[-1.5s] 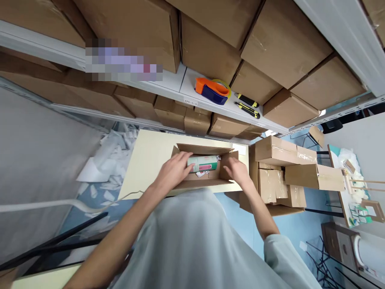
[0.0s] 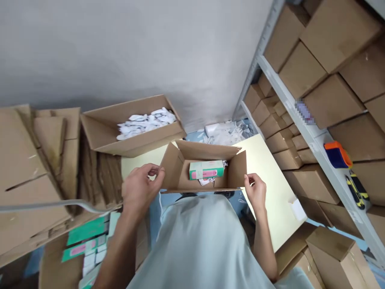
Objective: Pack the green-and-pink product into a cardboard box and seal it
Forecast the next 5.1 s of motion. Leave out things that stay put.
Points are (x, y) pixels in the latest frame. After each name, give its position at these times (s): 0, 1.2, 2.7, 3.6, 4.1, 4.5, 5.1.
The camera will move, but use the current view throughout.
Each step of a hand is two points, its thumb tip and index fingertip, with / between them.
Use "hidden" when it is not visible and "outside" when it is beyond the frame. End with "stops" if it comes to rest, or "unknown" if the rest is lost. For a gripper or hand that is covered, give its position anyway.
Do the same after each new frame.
brown cardboard shipping box: (205, 168) (122, 160) (123, 162) (122, 162) (126, 160) (125, 161) (123, 161)
green-and-pink product pack: (206, 170) (144, 157) (150, 159) stops
small crumpled white paper wad: hidden hidden (130, 118) (149, 145) (135, 145) stops
crumpled white paper handful: hidden hidden hidden hidden hidden (168, 120) (140, 128)
left hand: (161, 170)/(159, 174) (75, 169)/(69, 164) (80, 146)/(95, 143) stops
right hand: (246, 176)/(245, 182) (163, 135)/(176, 139) (127, 119)/(131, 119) (148, 146)/(150, 148) (159, 119)/(160, 116) (160, 125)/(162, 119) (124, 126)/(128, 125)

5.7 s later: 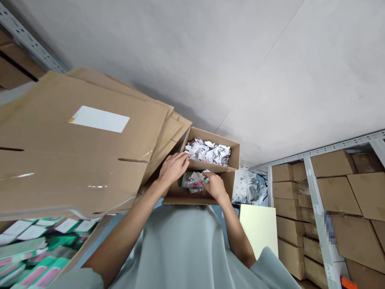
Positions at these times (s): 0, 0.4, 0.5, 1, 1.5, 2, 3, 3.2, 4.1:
brown cardboard shipping box: (197, 185) (200, 183) (199, 184) (204, 197) (243, 247) outside (292, 278) (291, 277) (292, 281)
green-and-pink product pack: (195, 182) (198, 181) (197, 181) (200, 198) (228, 239) (271, 288) (299, 282) stops
crumpled white paper handful: (203, 176) (207, 174) (207, 174) (212, 192) (241, 240) outside (287, 281) (287, 281) hidden
left hand: (187, 159)/(192, 156) (172, 176)/(167, 165) (169, 182)/(165, 171) (173, 189)/(176, 180) (225, 220)/(227, 212) (271, 257)/(266, 248) (276, 271)/(274, 260) (273, 273)/(272, 256) (281, 258)/(290, 258)
right hand: (202, 181)/(202, 177) (234, 189)/(235, 190) (234, 191)/(234, 195) (235, 222)/(232, 224) outside outside outside outside outside

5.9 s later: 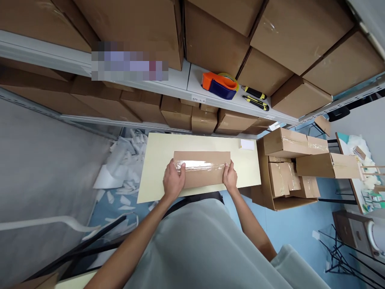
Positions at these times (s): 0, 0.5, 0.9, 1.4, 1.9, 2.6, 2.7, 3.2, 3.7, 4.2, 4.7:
orange-and-blue tape dispenser: (220, 86) (220, 86) (220, 86) (220, 86) (216, 85) (208, 149) (205, 157) (205, 168) (196, 181) (199, 184) (205, 184)
left hand: (183, 164)/(175, 158) (183, 165)/(172, 159) (182, 165)/(172, 157) (189, 158)/(182, 145) (215, 102)/(211, 89) (199, 166)/(200, 161) (199, 174)/(199, 170) (194, 184)/(197, 183) (180, 176)/(185, 168) (180, 184)/(188, 181) (185, 186)/(193, 182)
right hand: (227, 163)/(229, 160) (227, 164)/(228, 162) (227, 164)/(228, 162) (226, 153)/(232, 143) (219, 92)/(224, 85) (203, 155)/(207, 151) (200, 164)/(204, 160) (198, 175)/(199, 173) (194, 196)/(197, 180) (199, 200)/(202, 187) (205, 202)/(207, 188)

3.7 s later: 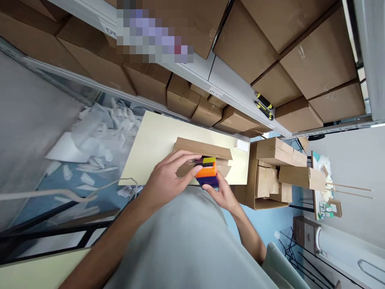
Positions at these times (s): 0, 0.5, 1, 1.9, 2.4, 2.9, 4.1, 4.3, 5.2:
orange-and-blue tape dispenser: (207, 172) (210, 175) (214, 177) (211, 177) (205, 176) (221, 167) (216, 159) stops
left hand: (199, 165)/(201, 158) (201, 172)/(202, 171) (205, 175)/(206, 172) (197, 175)/(200, 176) (190, 167)/(189, 172) (146, 151)/(147, 156) (158, 154)/(158, 156) (166, 154)/(163, 157) (194, 167)/(182, 146)
right hand: (203, 185)/(203, 171) (205, 190)/(207, 179) (209, 193)/(211, 181) (208, 195)/(212, 185) (203, 187)/(211, 181) (217, 171)/(228, 171) (213, 163)/(220, 162) stops

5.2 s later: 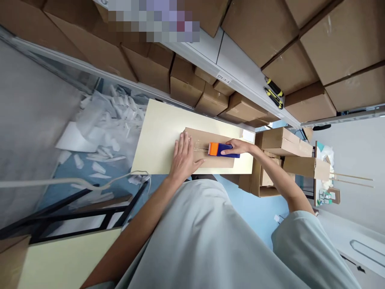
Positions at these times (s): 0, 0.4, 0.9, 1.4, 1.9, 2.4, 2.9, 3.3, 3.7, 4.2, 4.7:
orange-and-blue tape dispenser: (223, 150) (224, 151) (244, 155) (250, 157) (254, 156) (241, 157) (242, 158) (254, 128) (248, 63) (241, 65) (243, 70)
left hand: (203, 157)/(190, 136) (208, 157)/(194, 135) (211, 156)/(196, 134) (212, 156)/(195, 136) (213, 156)/(194, 135) (215, 155)/(197, 136) (211, 156)/(199, 137) (251, 150)/(255, 134) (254, 97)/(257, 74) (220, 121)/(219, 106) (205, 150)/(187, 137)
right hand: (221, 156)/(228, 153) (221, 157)/(230, 155) (243, 161)/(249, 161) (250, 162)/(254, 163) (253, 160)/(258, 161) (240, 158)/(242, 159) (238, 159)/(240, 159) (254, 133)/(257, 133) (252, 73)/(251, 67) (243, 76)/(250, 61) (230, 152)/(237, 143)

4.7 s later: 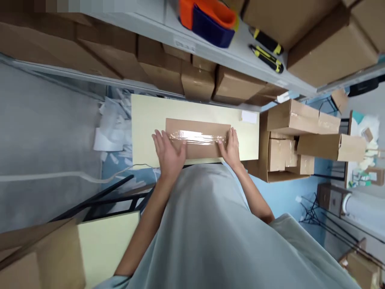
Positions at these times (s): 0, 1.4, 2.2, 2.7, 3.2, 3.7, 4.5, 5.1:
brown cardboard shipping box: (198, 140) (198, 139) (196, 138) (196, 141) (210, 124) (210, 131) (218, 127) (217, 124)
left hand: (185, 142)/(163, 129) (177, 124)/(148, 116) (195, 138)/(165, 120) (181, 134)/(164, 126) (178, 123)/(176, 124) (185, 140)/(178, 141) (215, 128)/(213, 119) (242, 126)/(243, 117)
right hand: (219, 140)/(228, 128) (215, 128)/(231, 120) (207, 138)/(231, 126) (222, 137)/(231, 133) (234, 133)/(238, 126) (227, 149)/(231, 142) (245, 131)/(248, 126) (238, 122)/(236, 118)

